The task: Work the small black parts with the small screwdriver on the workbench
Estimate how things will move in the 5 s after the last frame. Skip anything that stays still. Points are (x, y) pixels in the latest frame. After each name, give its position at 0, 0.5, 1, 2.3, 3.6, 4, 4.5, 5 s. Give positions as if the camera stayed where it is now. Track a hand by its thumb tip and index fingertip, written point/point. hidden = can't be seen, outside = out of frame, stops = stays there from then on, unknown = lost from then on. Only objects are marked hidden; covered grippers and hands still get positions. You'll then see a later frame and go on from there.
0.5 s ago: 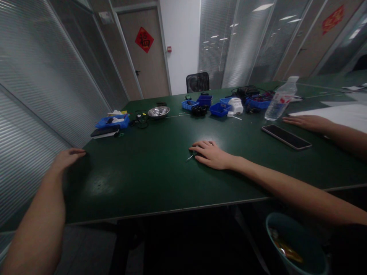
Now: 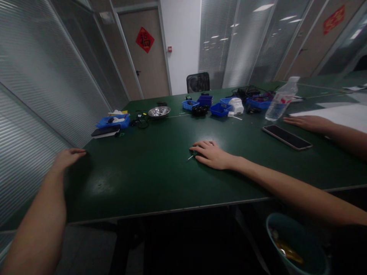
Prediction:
small dark-handled screwdriver: (194, 155) (194, 155) (196, 153) (193, 157) (192, 157) (191, 159) (189, 163) (192, 158)
small black part: hidden hidden (114, 142) (170, 163) (170, 163) (170, 163) (176, 165) (177, 166)
left hand: (85, 153)/(83, 153) (87, 149)/(80, 154) (114, 144)/(111, 145) (174, 167)/(173, 165) (174, 167)/(174, 165) (175, 166)/(175, 165) (181, 168)/(180, 167) (179, 171)/(177, 168)
right hand: (196, 157)/(190, 150) (196, 158)/(189, 150) (202, 154)/(197, 150) (197, 161)/(193, 157) (196, 160)/(192, 156) (196, 163)/(191, 159) (194, 167)/(191, 163) (196, 163)/(195, 160)

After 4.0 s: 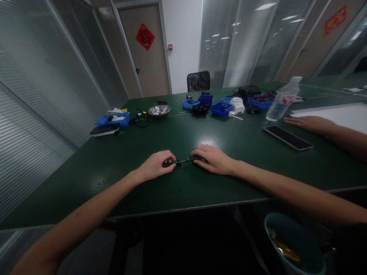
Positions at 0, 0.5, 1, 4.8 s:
left hand: (176, 166)/(176, 164) (181, 168)/(180, 167) (179, 170)/(178, 167) (87, 150)/(86, 151)
right hand: (196, 163)/(192, 158) (194, 167)/(192, 163) (197, 163)/(196, 159) (198, 157)/(197, 153)

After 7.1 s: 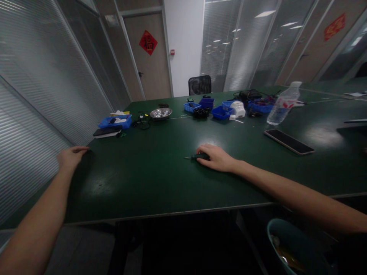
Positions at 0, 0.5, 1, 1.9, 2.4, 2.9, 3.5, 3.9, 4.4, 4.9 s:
small black part: (87, 151) (87, 152) (87, 152) (90, 151) (102, 149) (114, 148) (179, 161) (178, 163) stops
right hand: (199, 160)/(198, 156) (199, 160)/(198, 157) (199, 160)/(198, 156) (199, 161)/(198, 156) (199, 160)/(198, 156) (199, 161)/(198, 156) (202, 163)/(200, 159) (201, 164)/(199, 160) (200, 166)/(198, 162) (198, 168)/(194, 164)

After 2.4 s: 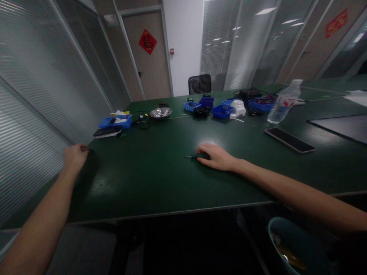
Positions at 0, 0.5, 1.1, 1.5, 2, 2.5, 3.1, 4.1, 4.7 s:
small dark-handled screwdriver: (197, 156) (197, 156) (199, 158) (199, 159) (198, 160) (197, 162) (195, 164) (201, 153) (201, 153)
small black part: (103, 149) (115, 148) (180, 161) (179, 162) stops
left hand: (88, 152)/(88, 151) (120, 147)/(113, 145) (184, 163)/(186, 152) (182, 166)/(186, 155) (182, 166)/(181, 164) (182, 167)/(182, 165) (183, 167)/(183, 165) (182, 170)/(184, 167) (182, 169)/(189, 164)
right hand: (199, 160)/(198, 156) (199, 160)/(198, 156) (202, 162)/(200, 159) (201, 163)/(199, 160) (200, 165)/(199, 161) (199, 167)/(194, 163) (197, 169)/(192, 164) (199, 155)/(197, 152) (199, 156)/(198, 152)

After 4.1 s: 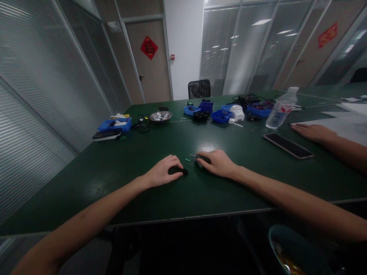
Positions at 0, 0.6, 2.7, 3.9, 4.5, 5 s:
small black part: (178, 170) (179, 170) (84, 156) stops
left hand: (182, 175)/(183, 172) (181, 174)/(188, 169) (86, 153)/(88, 157) (85, 156)/(85, 156) unknown

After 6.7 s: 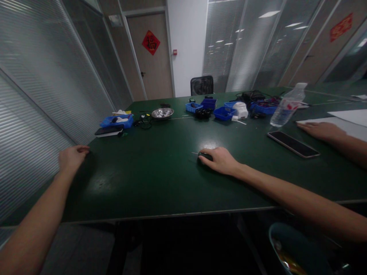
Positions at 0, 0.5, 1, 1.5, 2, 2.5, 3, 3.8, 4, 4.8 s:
small dark-handled screwdriver: (204, 155) (203, 155) (204, 155) (203, 156) (201, 158) (203, 161) (201, 163) (201, 164) (199, 164) (196, 165)
small black part: hidden hidden hidden (88, 153) (132, 150) (182, 162) stops
left hand: (87, 151)/(87, 149) (88, 151)/(87, 149) (88, 151)/(88, 151) (87, 153)/(84, 155) (133, 153)/(132, 150) (187, 166)/(188, 163) stops
right hand: (200, 157)/(199, 154) (200, 157)/(199, 154) (200, 158)/(200, 155) (200, 157)/(199, 155) (198, 161)/(197, 157) (201, 164)/(199, 161) (201, 167)/(197, 165) (199, 168)/(195, 163) (198, 168)/(194, 163) (196, 170)/(190, 162)

